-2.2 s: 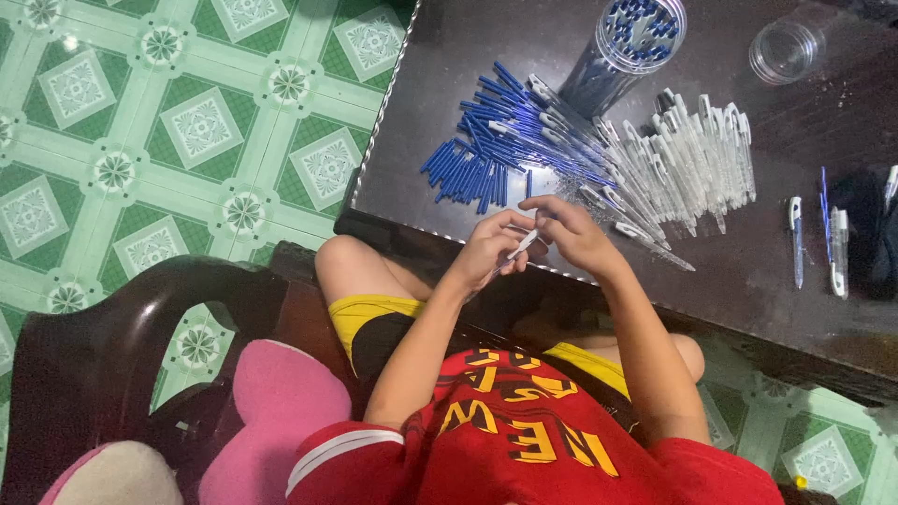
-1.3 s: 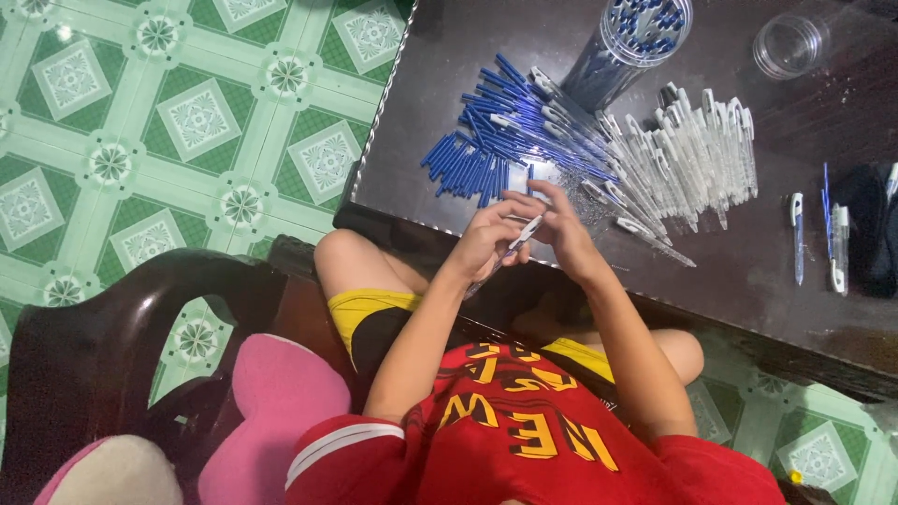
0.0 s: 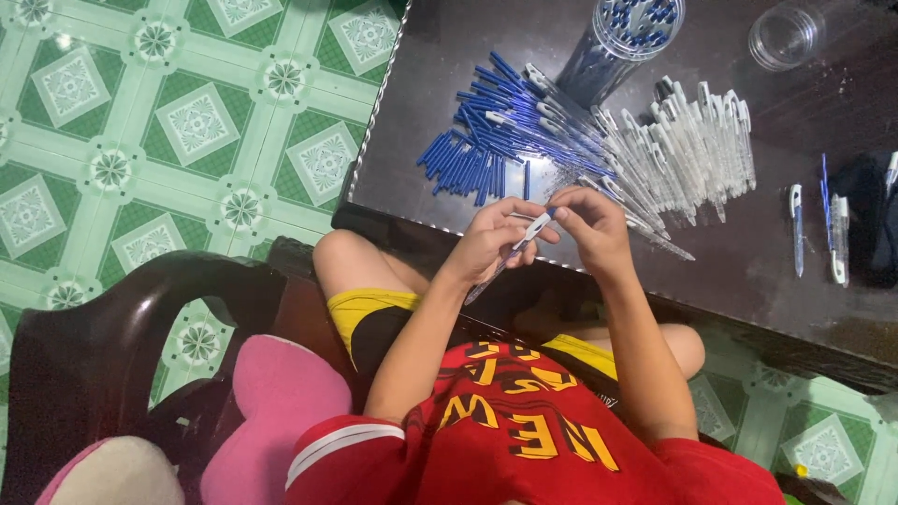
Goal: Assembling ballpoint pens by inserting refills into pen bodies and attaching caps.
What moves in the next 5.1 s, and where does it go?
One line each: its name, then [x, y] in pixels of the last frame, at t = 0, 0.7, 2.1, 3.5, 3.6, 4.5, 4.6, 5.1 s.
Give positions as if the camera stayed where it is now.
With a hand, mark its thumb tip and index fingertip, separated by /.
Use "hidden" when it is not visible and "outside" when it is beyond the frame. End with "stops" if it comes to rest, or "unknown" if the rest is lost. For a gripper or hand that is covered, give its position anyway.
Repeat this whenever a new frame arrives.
clear pen body with white clip: [509, 257] [516, 259] [561, 251] [589, 260] [589, 264] [604, 291] stops
short blue pen tube: [550, 212] [561, 219] [565, 185] [541, 217] [542, 221] [548, 259] [552, 258] hidden
left hand: [527, 231]/[544, 211] [531, 237]/[551, 220] [567, 208]/[562, 174] [527, 202]/[534, 199] [527, 207]/[535, 203] [553, 231]/[528, 259] [554, 236]/[533, 259] [556, 251]/[540, 258]
right hand: [554, 210]/[553, 203] [567, 217]/[565, 212] [558, 272]/[562, 242] [609, 282]/[588, 274] [611, 286]/[590, 280] [629, 309]/[603, 301] stops

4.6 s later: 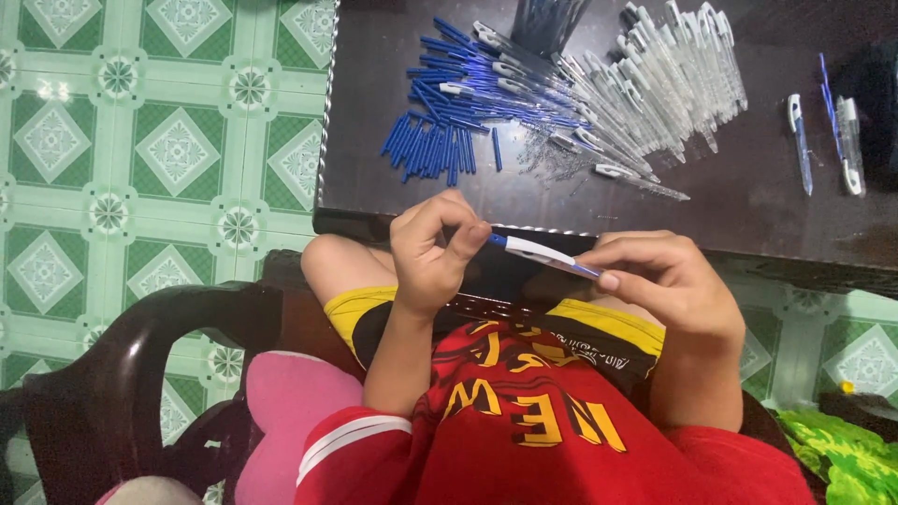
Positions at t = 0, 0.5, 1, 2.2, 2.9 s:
clear pen body with white clip: [564, 262] [561, 262] [558, 264] [550, 233] [539, 185]
left hand: [491, 216]/[480, 242] [498, 231]/[487, 239] [494, 231]/[478, 251] [491, 172]/[472, 231] [488, 114]/[482, 181]
right hand: [597, 275]/[570, 269] [594, 276]/[572, 269] [590, 281]/[567, 273] [577, 248]/[553, 240] [560, 199]/[535, 184]

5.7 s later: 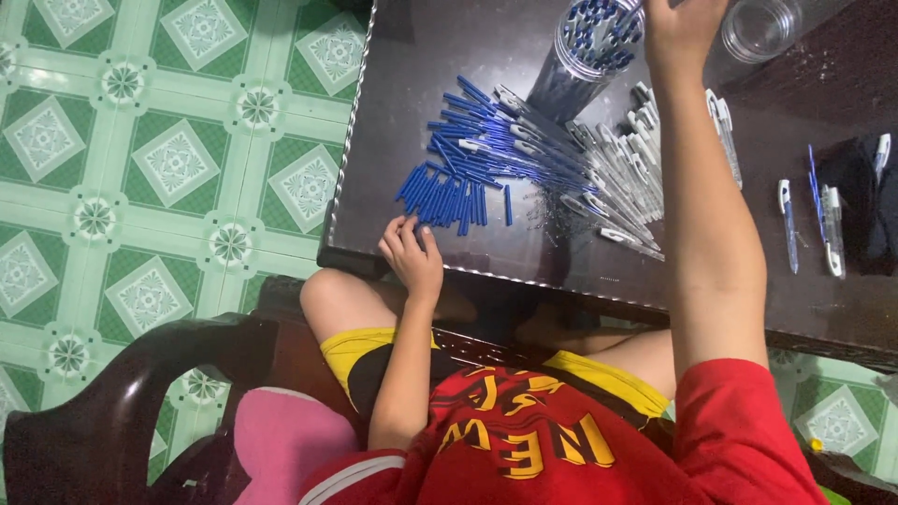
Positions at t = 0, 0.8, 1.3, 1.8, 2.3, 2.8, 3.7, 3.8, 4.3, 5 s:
clear pen body with white clip: hidden hidden hidden hidden hidden [481, 266] [505, 280] [509, 280] [521, 269] [508, 252]
left hand: [422, 226]/[415, 215] [424, 233]/[412, 222] [426, 232]/[413, 223] [449, 231]/[435, 219] [483, 236]/[465, 223] [460, 222]/[475, 216] [521, 245]/[528, 227] [529, 248]/[535, 233] [536, 259]/[540, 253] [509, 242]/[514, 237]

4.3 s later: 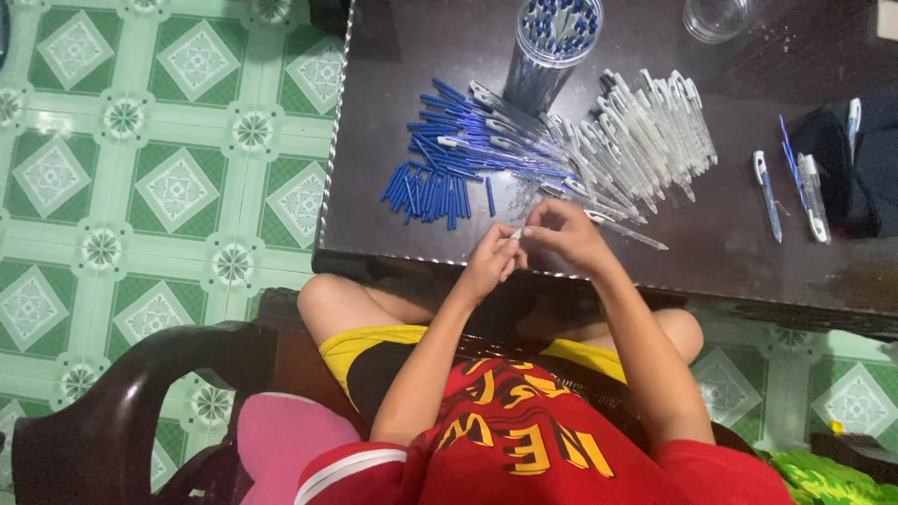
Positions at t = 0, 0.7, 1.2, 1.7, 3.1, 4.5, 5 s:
clear pen body with white clip: [504, 250] [489, 235] [483, 231] [486, 232] [513, 208] [418, 204] [475, 206]
left hand: [516, 238]/[521, 234] [489, 225]/[495, 220] [481, 224]/[486, 221] [484, 224]/[489, 220] [514, 202]/[518, 187] [416, 198]/[420, 184] [477, 202]/[487, 186]
right hand: [518, 230]/[523, 222] [539, 175]/[540, 168] [539, 169]/[539, 167] [539, 172]/[538, 166] [527, 193]/[526, 171] [481, 201]/[487, 196] [525, 206]/[526, 192]

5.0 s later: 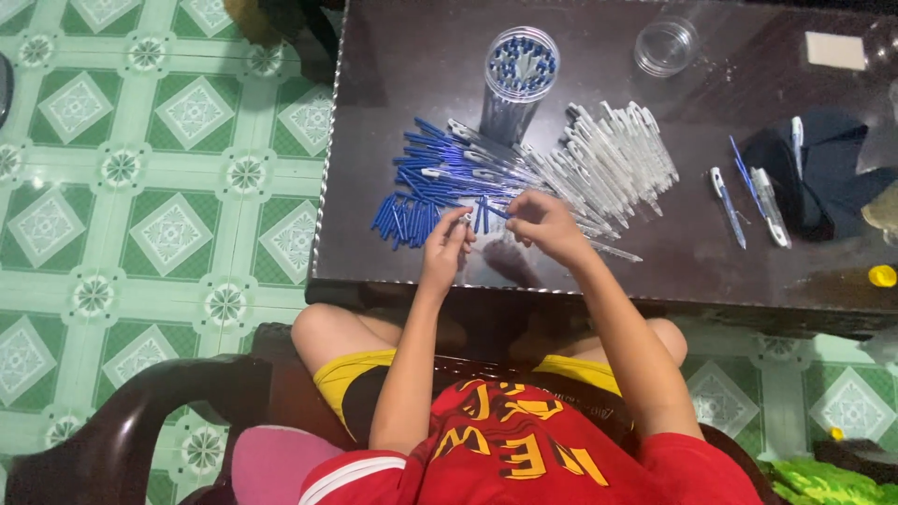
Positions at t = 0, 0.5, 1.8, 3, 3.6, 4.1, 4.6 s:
clear pen body with white clip: [462, 227] [485, 234] [510, 266] [484, 270] [481, 274] [482, 288] [493, 299]
short blue pen tube: [494, 210] [525, 200] [569, 227] [522, 243] [559, 221] [557, 229] [563, 249]
left hand: [464, 223]/[472, 208] [485, 234]/[499, 209] [513, 264]/[534, 236] [508, 252]/[515, 247] [503, 249]/[530, 232] [507, 260]/[534, 236] [517, 286]/[546, 256]
right hand: [508, 224]/[508, 212] [541, 197]/[536, 184] [587, 217]/[575, 207] [531, 225]/[522, 233] [591, 201]/[571, 208] [583, 193]/[579, 212] [581, 207]/[584, 235]

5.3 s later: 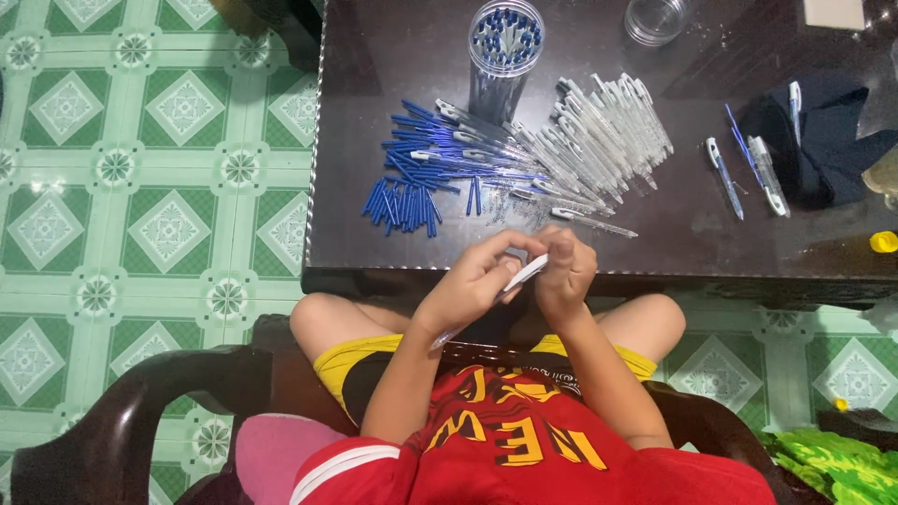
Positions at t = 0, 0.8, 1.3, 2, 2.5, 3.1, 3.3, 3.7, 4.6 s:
clear pen body with white clip: [491, 299] [495, 278] [573, 9] hidden hidden hidden hidden hidden hidden
left hand: [513, 266]/[548, 247] [518, 244]/[539, 223] [454, 224]/[459, 217] [423, 224]/[421, 221] [434, 230]/[425, 229] [449, 220]/[456, 213] [445, 219]/[446, 212] [440, 229]/[455, 243] [454, 222]/[464, 241]
right hand: [568, 236]/[532, 259] [548, 215]/[542, 230] outside [591, 74]/[611, 57] [563, 172]/[569, 169] [467, 271]/[467, 265] [468, 253]/[476, 261] [492, 232]/[493, 214] [522, 169]/[527, 164]

